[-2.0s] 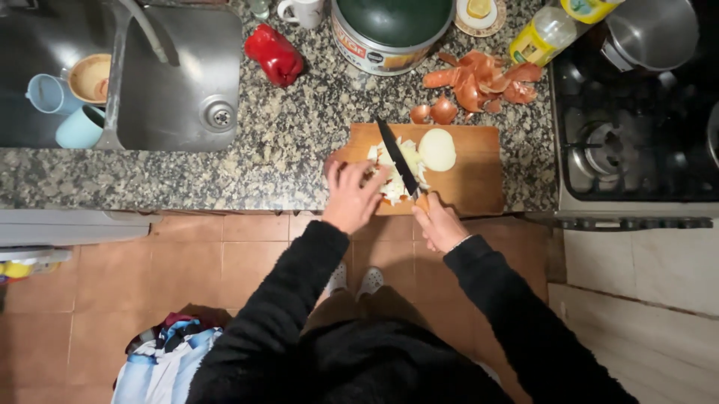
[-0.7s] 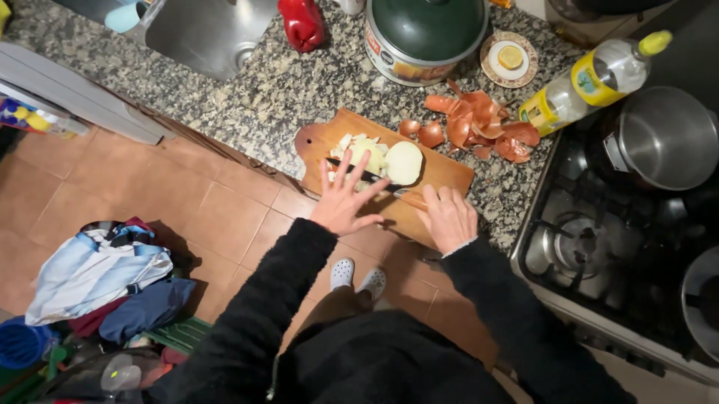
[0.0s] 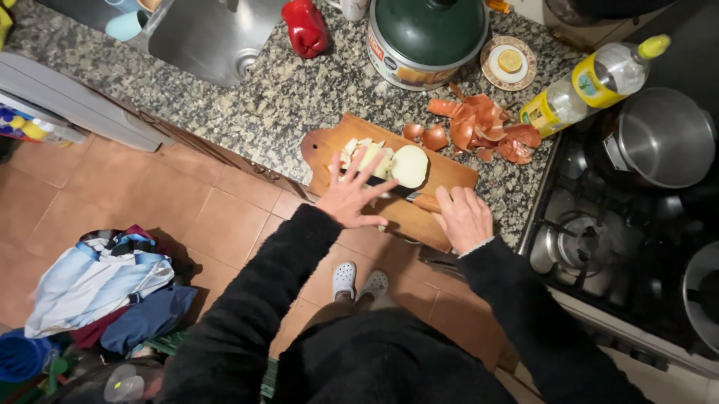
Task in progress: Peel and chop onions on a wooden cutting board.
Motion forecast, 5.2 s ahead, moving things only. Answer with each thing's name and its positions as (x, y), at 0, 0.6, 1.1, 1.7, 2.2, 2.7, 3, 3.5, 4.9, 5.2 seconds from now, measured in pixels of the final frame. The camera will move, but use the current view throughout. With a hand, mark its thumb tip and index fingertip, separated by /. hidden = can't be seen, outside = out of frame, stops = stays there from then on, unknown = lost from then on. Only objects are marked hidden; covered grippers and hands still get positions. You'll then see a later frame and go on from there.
kitchen knife with wooden handle: (404, 194) (403, 189) (413, 192) (523, 200) (515, 212) (502, 231) (486, 238) (458, 217) (447, 214) (452, 215)
peeled onion half: (409, 166) (409, 166) (409, 166) (425, 167) (420, 195) (426, 189) (426, 186) (431, 182) stops
left hand: (386, 227)/(397, 182) (301, 140)/(332, 152) (305, 136)/(356, 153) (426, 175)/(431, 142) (422, 200)/(435, 180) (413, 200)/(444, 173) (416, 206)/(437, 169) (414, 195)/(440, 166) (415, 199)/(446, 170) (413, 194)/(446, 171)
right hand: (436, 213)/(441, 196) (428, 223)/(445, 215) (436, 226)/(445, 224) (536, 242)/(540, 238) (533, 250)/(537, 245) (521, 265)/(529, 255) (514, 269)/(522, 258) (476, 248)/(483, 232) (460, 243)/(473, 232) (467, 245)/(478, 230)

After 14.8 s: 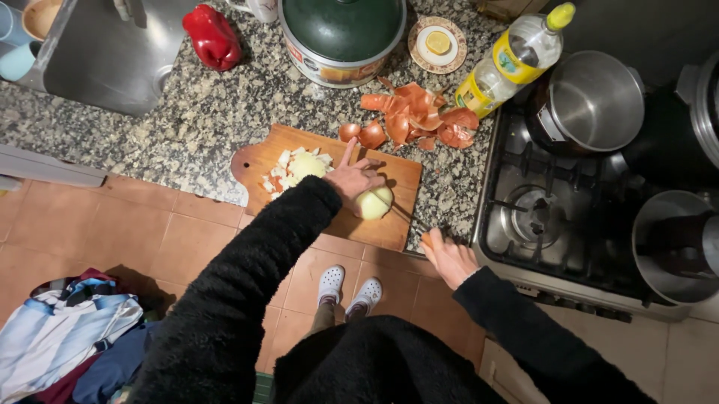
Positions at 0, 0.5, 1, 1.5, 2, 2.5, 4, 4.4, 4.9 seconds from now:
kitchen knife with wooden handle: (409, 220) (407, 219) (401, 214) (411, 214) (413, 213) (411, 213) (412, 209) (399, 206) (409, 205)
right hand: (424, 248)/(435, 238) (420, 244)/(429, 235) (413, 239)/(422, 225) (425, 241)/(434, 229) (426, 239)/(437, 230) (426, 241)/(433, 229) (423, 238)/(432, 228) (411, 227)/(420, 222) (421, 231)/(431, 224)

